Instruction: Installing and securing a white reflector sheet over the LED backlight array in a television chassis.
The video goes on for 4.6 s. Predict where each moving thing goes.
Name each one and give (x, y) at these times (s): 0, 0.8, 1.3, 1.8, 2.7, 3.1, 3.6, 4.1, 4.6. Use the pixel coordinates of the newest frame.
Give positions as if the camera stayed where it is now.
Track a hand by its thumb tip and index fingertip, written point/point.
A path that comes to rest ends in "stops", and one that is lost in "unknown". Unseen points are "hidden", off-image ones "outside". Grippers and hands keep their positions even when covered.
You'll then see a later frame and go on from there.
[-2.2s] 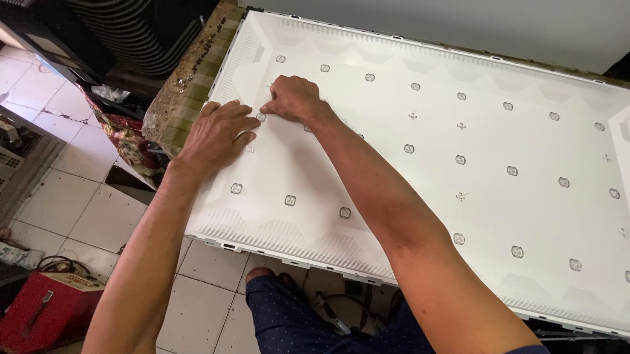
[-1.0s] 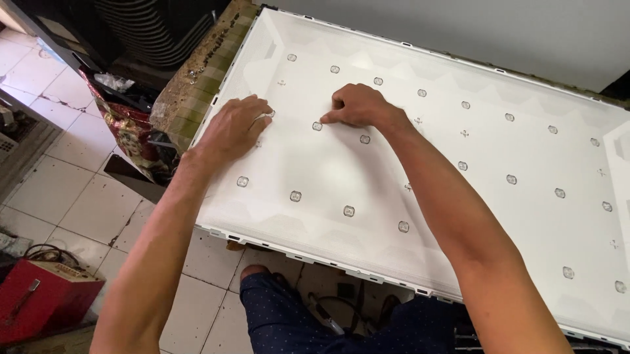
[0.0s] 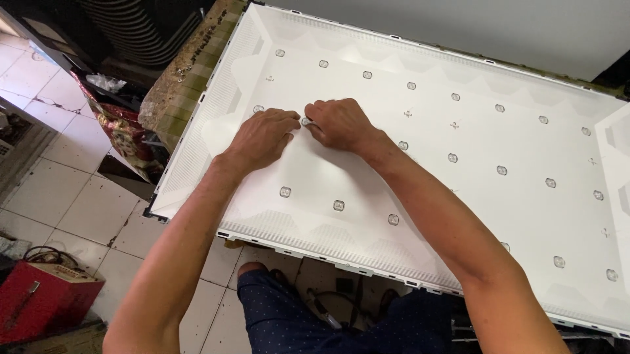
left hand: (291, 136)/(298, 129) (302, 135)/(306, 121) (337, 148)/(342, 136) (339, 154)/(346, 142) (358, 151)/(358, 134) (389, 158)/(392, 146) (389, 153)/(397, 143) (387, 165)/(398, 153) (427, 173)/(433, 162)
right hand: (311, 125)/(316, 121) (321, 118)/(333, 117) (358, 125)/(369, 126) (366, 133)/(374, 131) (410, 138)/(420, 142) (409, 139)/(418, 142) (407, 139)/(418, 142) (404, 148)/(416, 149) (461, 149)/(473, 154)

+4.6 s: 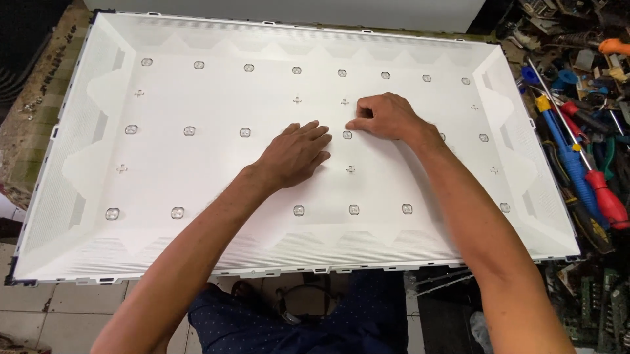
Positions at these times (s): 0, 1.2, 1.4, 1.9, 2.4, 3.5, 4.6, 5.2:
left hand: (324, 155)/(330, 142) (338, 159)/(346, 144) (333, 175)/(338, 159) (348, 278)/(348, 251) (354, 276)/(350, 249) stops
right hand: (351, 125)/(363, 127) (348, 138)/(364, 137) (376, 128)/(385, 129) (396, 129)/(418, 129) (397, 129)/(416, 132) (398, 129)/(419, 132) (401, 130)/(427, 132) (442, 129)/(466, 133)

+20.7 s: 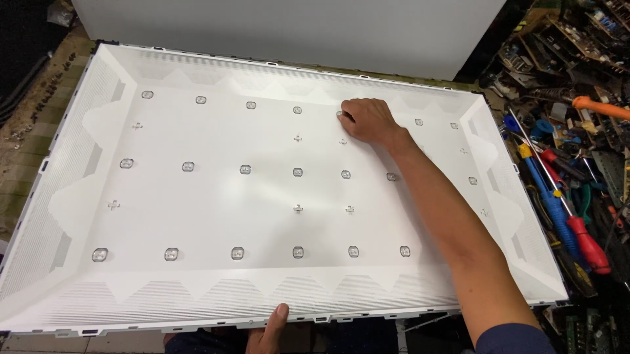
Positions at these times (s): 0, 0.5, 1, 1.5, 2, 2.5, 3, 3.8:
left hand: (298, 330)/(282, 309) (287, 311)/(281, 306) (288, 310)/(284, 302) (293, 305)/(273, 345) (293, 312)/(282, 301) (292, 308)/(289, 299) (297, 308)/(290, 295) (303, 317)/(295, 306)
right hand: (346, 115)/(358, 118) (300, 106)/(316, 109) (302, 105)/(314, 110) (289, 106)/(303, 109) (254, 100)/(270, 103) (265, 106)/(275, 107) (210, 96)/(228, 103) (210, 95)/(226, 98)

